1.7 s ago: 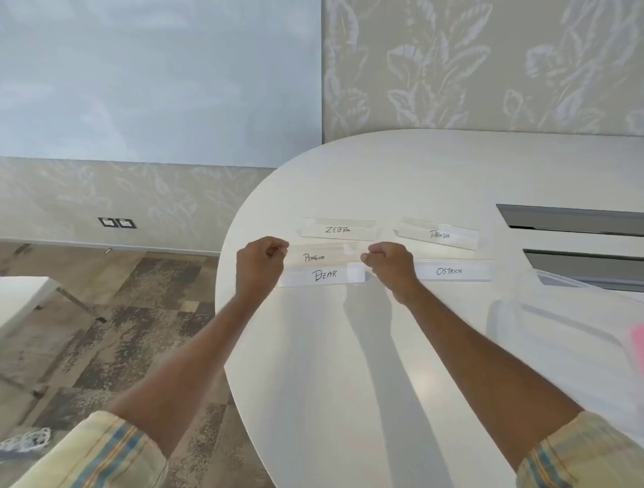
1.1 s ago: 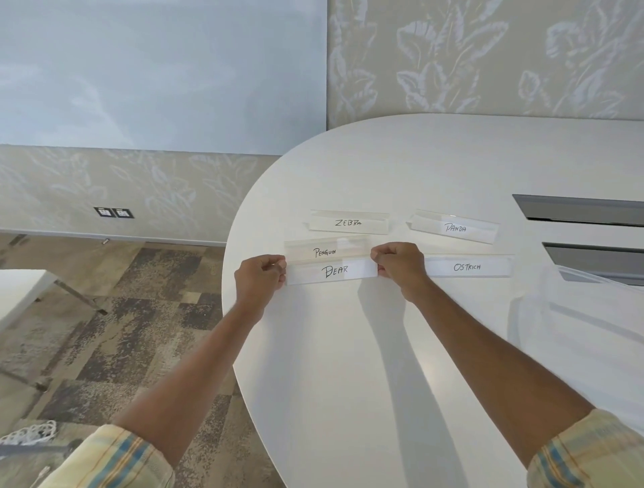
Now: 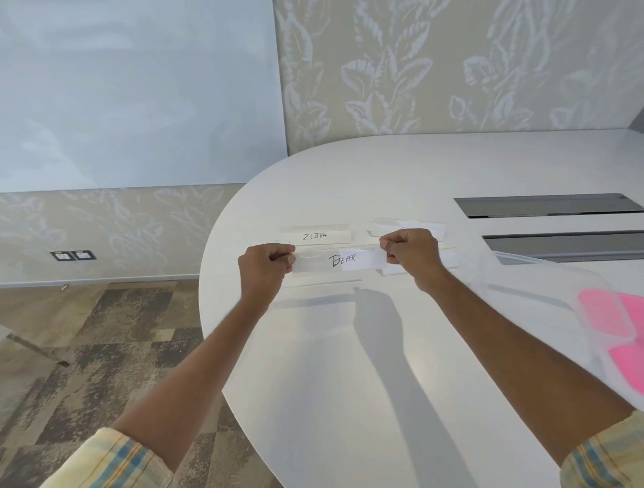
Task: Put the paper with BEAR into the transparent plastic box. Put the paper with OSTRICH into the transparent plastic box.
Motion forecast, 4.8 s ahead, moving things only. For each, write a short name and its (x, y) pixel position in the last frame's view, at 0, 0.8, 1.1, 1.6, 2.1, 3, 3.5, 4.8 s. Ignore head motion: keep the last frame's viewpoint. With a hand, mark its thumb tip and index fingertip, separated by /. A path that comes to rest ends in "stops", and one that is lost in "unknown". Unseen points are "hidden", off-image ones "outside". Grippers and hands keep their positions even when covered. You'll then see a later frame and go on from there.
paper label reading BEAR: (339, 260) (514, 251) (552, 266) (544, 281) (535, 287) (520, 293) (512, 301) (517, 303)
left hand: (289, 259)/(293, 250) (448, 237)/(453, 229) (485, 249)/(493, 242) (484, 263)/(496, 257) (486, 266)/(500, 259) (480, 267)/(494, 248) (483, 266)/(479, 255) (451, 259)/(447, 251)
right hand: (387, 244)/(385, 243) (586, 250)/(587, 248) (626, 269)/(629, 266) (607, 279)/(610, 281) (537, 304)/(531, 271) (529, 306)/(523, 279) (525, 315)/(516, 289) (517, 263)/(514, 250)

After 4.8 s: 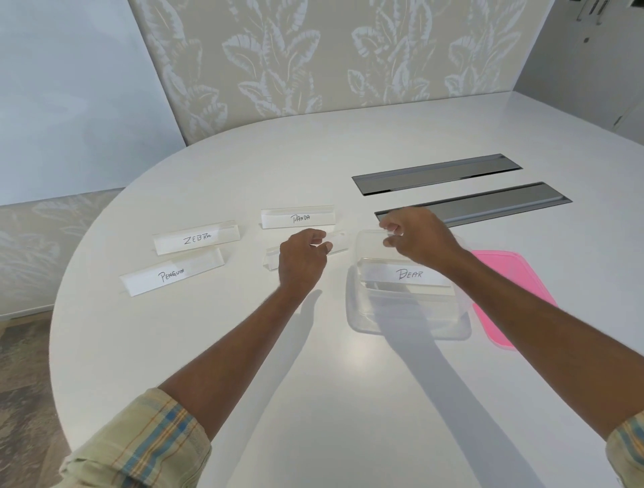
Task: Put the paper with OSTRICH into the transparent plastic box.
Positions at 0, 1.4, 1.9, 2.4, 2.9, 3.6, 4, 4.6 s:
paper label reading OSTRICH: (328, 244) (307, 250) (303, 248) (304, 228) (363, 222) (408, 253) (404, 258) (406, 269)
left hand: (323, 246)/(320, 237) (262, 264)/(262, 253) (261, 260)/(260, 251) (260, 237)/(259, 227) (305, 226)/(306, 208) (359, 244)/(362, 223) (359, 250)/(364, 230) (360, 252)/(359, 234)
right hand: (385, 240)/(383, 226) (348, 221)/(342, 224) (349, 214)/(342, 223) (362, 197)/(352, 207) (426, 201)/(417, 205) (413, 265)/(408, 233) (409, 275)/(399, 249) (411, 283)/(405, 256)

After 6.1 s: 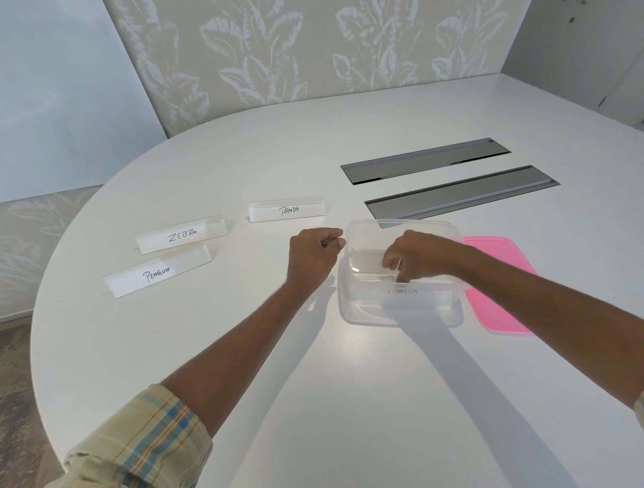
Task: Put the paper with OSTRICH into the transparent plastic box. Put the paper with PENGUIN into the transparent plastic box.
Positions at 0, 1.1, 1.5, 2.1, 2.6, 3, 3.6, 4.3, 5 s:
paper label reading PENGUIN: (158, 271) (158, 271) (158, 271) (164, 269) (172, 271) (188, 258) (271, 222) (387, 221) (404, 233)
left hand: (339, 244)/(337, 235) (105, 268)/(117, 254) (95, 282)/(98, 279) (104, 285)/(104, 277) (110, 286)/(111, 279) (122, 271)/(123, 262) (207, 226)/(207, 218) (336, 215)/(335, 209) (360, 222)/(359, 215)
right hand: (402, 281)/(391, 268) (207, 224)/(212, 220) (207, 243)/(209, 238) (209, 245)/(210, 243) (213, 248)/(214, 245) (232, 235)/(232, 234) (318, 203)/(316, 200) (448, 211)/(451, 209) (462, 229)/(465, 221)

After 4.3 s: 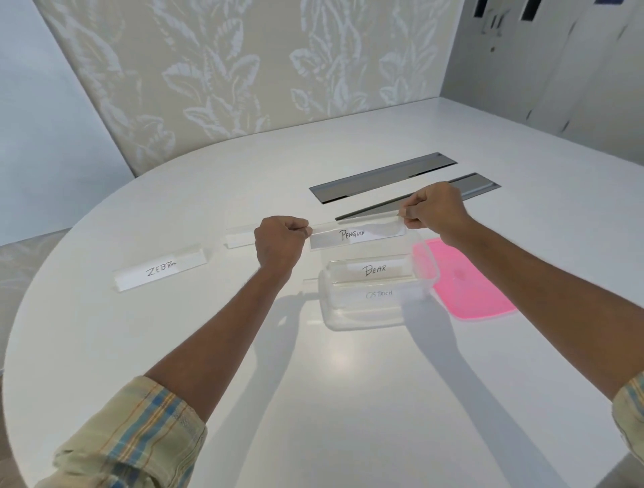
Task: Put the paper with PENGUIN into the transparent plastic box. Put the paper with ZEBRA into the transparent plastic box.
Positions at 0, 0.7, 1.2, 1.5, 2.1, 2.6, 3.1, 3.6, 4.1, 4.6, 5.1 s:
paper label reading PENGUIN: (356, 232) (375, 240) (370, 254) (371, 255) (369, 261) (369, 264) stops
left hand: (309, 231)/(308, 225) (332, 235)/(330, 229) (327, 251)/(325, 243) (328, 253)/(327, 243) (325, 260)/(320, 247) (327, 258)/(328, 248) (330, 259)/(334, 254) (316, 231)/(312, 220) (184, 242)/(176, 235) (97, 275)/(90, 270) (109, 282)/(108, 277)
right hand: (407, 216)/(409, 215) (422, 231)/(423, 225) (420, 243)/(418, 239) (418, 244)/(414, 239) (415, 244)/(408, 240) (418, 247)/(408, 248) (420, 245)/(411, 250) (382, 230)/(378, 227) (258, 219)/(255, 223) (204, 241)/(203, 240) (207, 251)/(209, 246)

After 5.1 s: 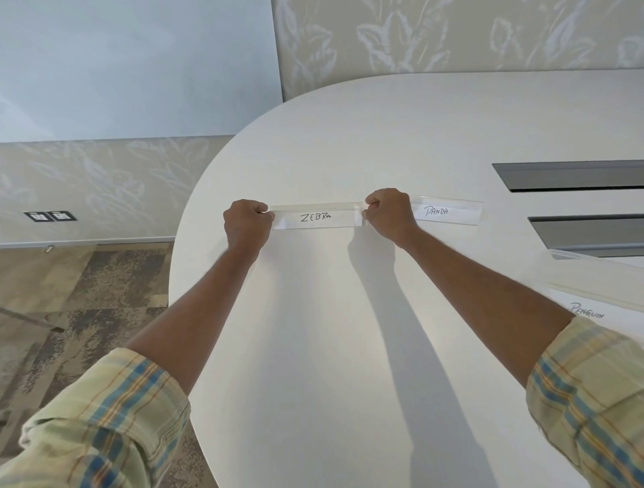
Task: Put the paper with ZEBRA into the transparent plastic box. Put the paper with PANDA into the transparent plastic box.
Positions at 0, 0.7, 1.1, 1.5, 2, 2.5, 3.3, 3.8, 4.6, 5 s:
paper label reading ZEBRA: (316, 216) (322, 218) (351, 214) (439, 219) (614, 283) outside (605, 355) stops
left hand: (268, 217)/(267, 211) (275, 216)/(276, 213) (301, 209)/(301, 208) (382, 209)/(382, 210) (542, 254)/(539, 254) (580, 303)/(579, 313) (593, 315)/(563, 313) (581, 281)/(557, 303) (447, 197)/(439, 217) (385, 204)/(389, 200)
right hand: (371, 214)/(371, 208) (378, 219)/(380, 214) (418, 210)/(427, 213) (525, 215)/(529, 224) outside outside outside outside (556, 215)/(562, 227) (511, 208)/(509, 211)

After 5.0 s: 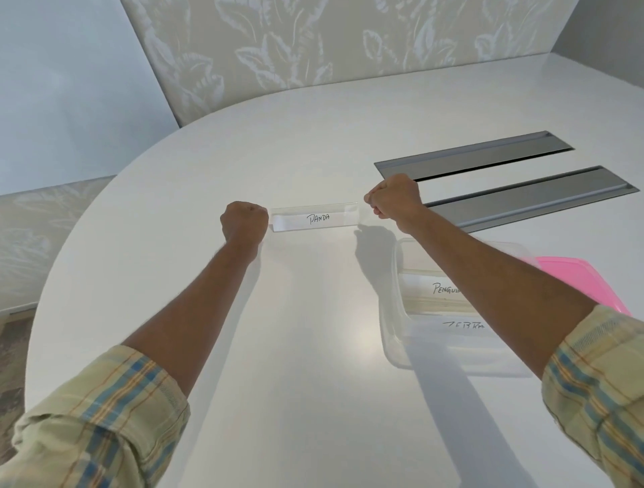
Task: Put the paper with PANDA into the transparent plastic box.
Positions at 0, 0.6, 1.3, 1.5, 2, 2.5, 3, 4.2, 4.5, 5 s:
paper label reading PANDA: (316, 217) (317, 218) (346, 216) (371, 214) (439, 235) (470, 249) (471, 274) (451, 285) (454, 287) (470, 292)
left hand: (256, 222)/(259, 218) (273, 214)/(273, 221) (299, 209)/(295, 212) (319, 209)/(315, 212) (376, 215)/(377, 218) (407, 235)/(408, 238) (386, 240)/(384, 239) (364, 266)/(376, 251) (359, 268)/(378, 252) (448, 238)/(464, 226)
right hand: (375, 205)/(377, 208) (367, 210)/(372, 209) (403, 206)/(406, 210) (432, 206)/(435, 207) (468, 230)/(478, 200) (459, 273)/(452, 237) (466, 297)/(460, 260) (453, 303)/(444, 274) (455, 301)/(460, 285) (490, 256)/(496, 237)

